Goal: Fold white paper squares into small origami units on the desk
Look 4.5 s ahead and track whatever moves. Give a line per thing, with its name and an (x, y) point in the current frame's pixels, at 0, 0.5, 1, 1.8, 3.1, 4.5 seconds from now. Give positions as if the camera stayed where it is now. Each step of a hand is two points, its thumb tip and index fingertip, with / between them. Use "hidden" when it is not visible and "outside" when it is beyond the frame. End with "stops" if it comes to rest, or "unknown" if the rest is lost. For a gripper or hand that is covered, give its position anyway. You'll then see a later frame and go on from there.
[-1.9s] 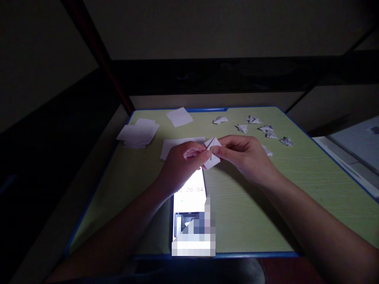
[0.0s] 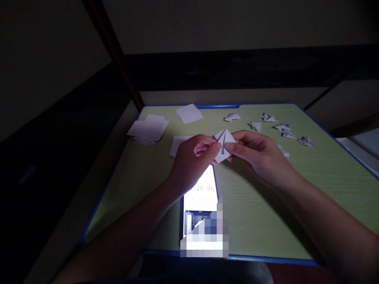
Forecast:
folded white origami paper: (224, 145) (217, 149) (216, 152) (219, 151) (223, 140) (228, 137)
left hand: (221, 147)/(219, 151) (212, 140)/(212, 136) (211, 143)/(213, 146) (211, 146)/(214, 148) (217, 151)/(212, 155) (221, 154)/(215, 161)
right hand: (226, 148)/(224, 147) (219, 155)/(225, 153) (216, 163)/(222, 156) (210, 166)/(216, 149) (230, 144)/(237, 132) (223, 150)/(229, 154)

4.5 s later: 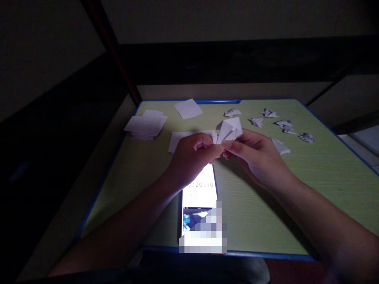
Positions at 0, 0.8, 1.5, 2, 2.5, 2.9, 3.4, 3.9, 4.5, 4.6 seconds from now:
folded white origami paper: (229, 131) (237, 127) (238, 127) (240, 129) (240, 125) (236, 124) (234, 123) (233, 124) (226, 128) (227, 130)
left hand: (221, 149)/(215, 156) (220, 146)/(218, 152) (220, 146)/(220, 153) (221, 147)/(215, 157) (224, 147)/(221, 154) (221, 149)/(219, 156) (220, 148)/(218, 154) stops
right hand: (223, 145)/(229, 149) (227, 141)/(236, 139) (226, 144)/(233, 143) (228, 146)/(235, 142) (228, 144)/(236, 144) (225, 146)/(231, 147) (224, 145)/(230, 150) (229, 140)/(233, 145) (229, 139)/(229, 139) (229, 138)/(230, 141)

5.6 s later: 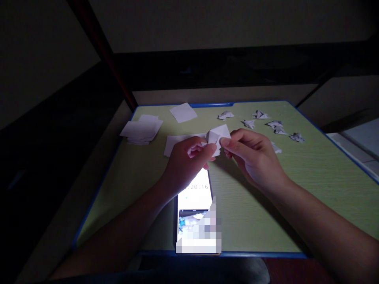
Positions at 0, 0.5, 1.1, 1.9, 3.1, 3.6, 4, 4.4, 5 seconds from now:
folded white origami paper: (218, 138) (215, 138) (217, 138) (218, 138) (217, 147) (218, 148) (219, 146) (215, 150) (208, 139)
left hand: (217, 149)/(213, 157) (212, 149)/(211, 156) (210, 147)/(206, 152) (213, 149)/(208, 154) (211, 147)/(208, 151) (212, 148)/(212, 148) (212, 146)/(211, 150) (213, 149)/(209, 153) (204, 135)/(199, 139)
right hand: (221, 142)/(227, 152) (220, 142)/(222, 150) (215, 145)/(222, 155) (216, 149)/(222, 152) (209, 157)/(214, 157) (210, 158)/(212, 154) (213, 151)/(213, 153) (207, 160)/(212, 158) (216, 145)/(220, 147)

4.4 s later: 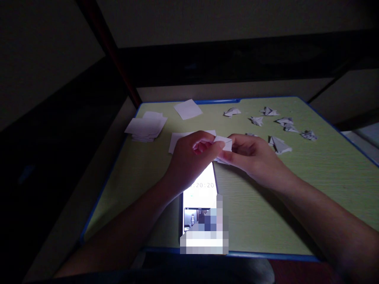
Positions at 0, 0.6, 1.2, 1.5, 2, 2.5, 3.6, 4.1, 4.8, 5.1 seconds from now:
folded white origami paper: (223, 147) (215, 135) (214, 131) (222, 138) (225, 145) (222, 152) (222, 151) (224, 151) (225, 142) (227, 142)
left hand: (221, 146)/(216, 150) (212, 132)/(206, 135) (209, 131)/(202, 133) (219, 142)/(210, 138) (225, 148)/(224, 137) (224, 152)/(219, 149) (221, 147)/(215, 145) (214, 146)/(213, 150) (215, 141)/(212, 147) (216, 143)/(214, 145)
right hand: (214, 157)/(219, 155) (223, 142)/(227, 144) (236, 126)/(232, 131) (233, 130)/(233, 131) (233, 136)/(235, 140) (227, 143)/(225, 140) (222, 153)/(224, 144) (225, 148)/(228, 133) (222, 147)/(224, 144) (223, 144)/(229, 149)

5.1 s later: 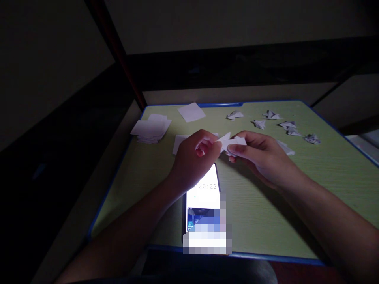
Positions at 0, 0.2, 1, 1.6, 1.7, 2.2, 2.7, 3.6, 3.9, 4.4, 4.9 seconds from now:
folded white origami paper: (230, 144) (230, 144) (228, 144) (220, 141) (221, 142) (221, 145) (221, 148) (218, 147) (217, 147) (223, 146) (224, 147)
left hand: (219, 145)/(217, 147) (219, 147)/(220, 140) (218, 146)/(222, 140) (212, 143)/(212, 131) (216, 145)/(216, 135) (219, 148)/(216, 150) (218, 148)/(217, 151) (218, 149)/(217, 150) (220, 147)/(220, 139) (216, 143)/(218, 145) (219, 146)/(219, 146)
right hand: (227, 147)/(232, 151) (228, 147)/(233, 151) (231, 142)/(230, 144) (231, 140)/(235, 140) (230, 142)/(236, 139) (230, 148)/(231, 143) (229, 149)/(231, 149) (226, 151)/(226, 154) (229, 151)/(225, 152) (226, 150)/(232, 147) (228, 148)/(233, 146)

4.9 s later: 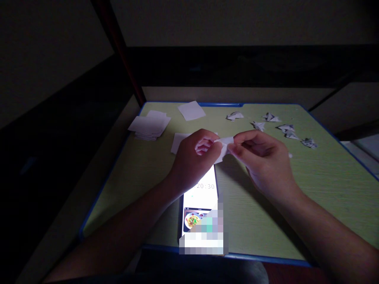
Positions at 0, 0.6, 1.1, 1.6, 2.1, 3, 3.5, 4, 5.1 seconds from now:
folded white origami paper: (224, 147) (226, 152) (225, 152) (223, 152) (224, 155) (223, 151) (221, 150) (221, 154) (219, 149)

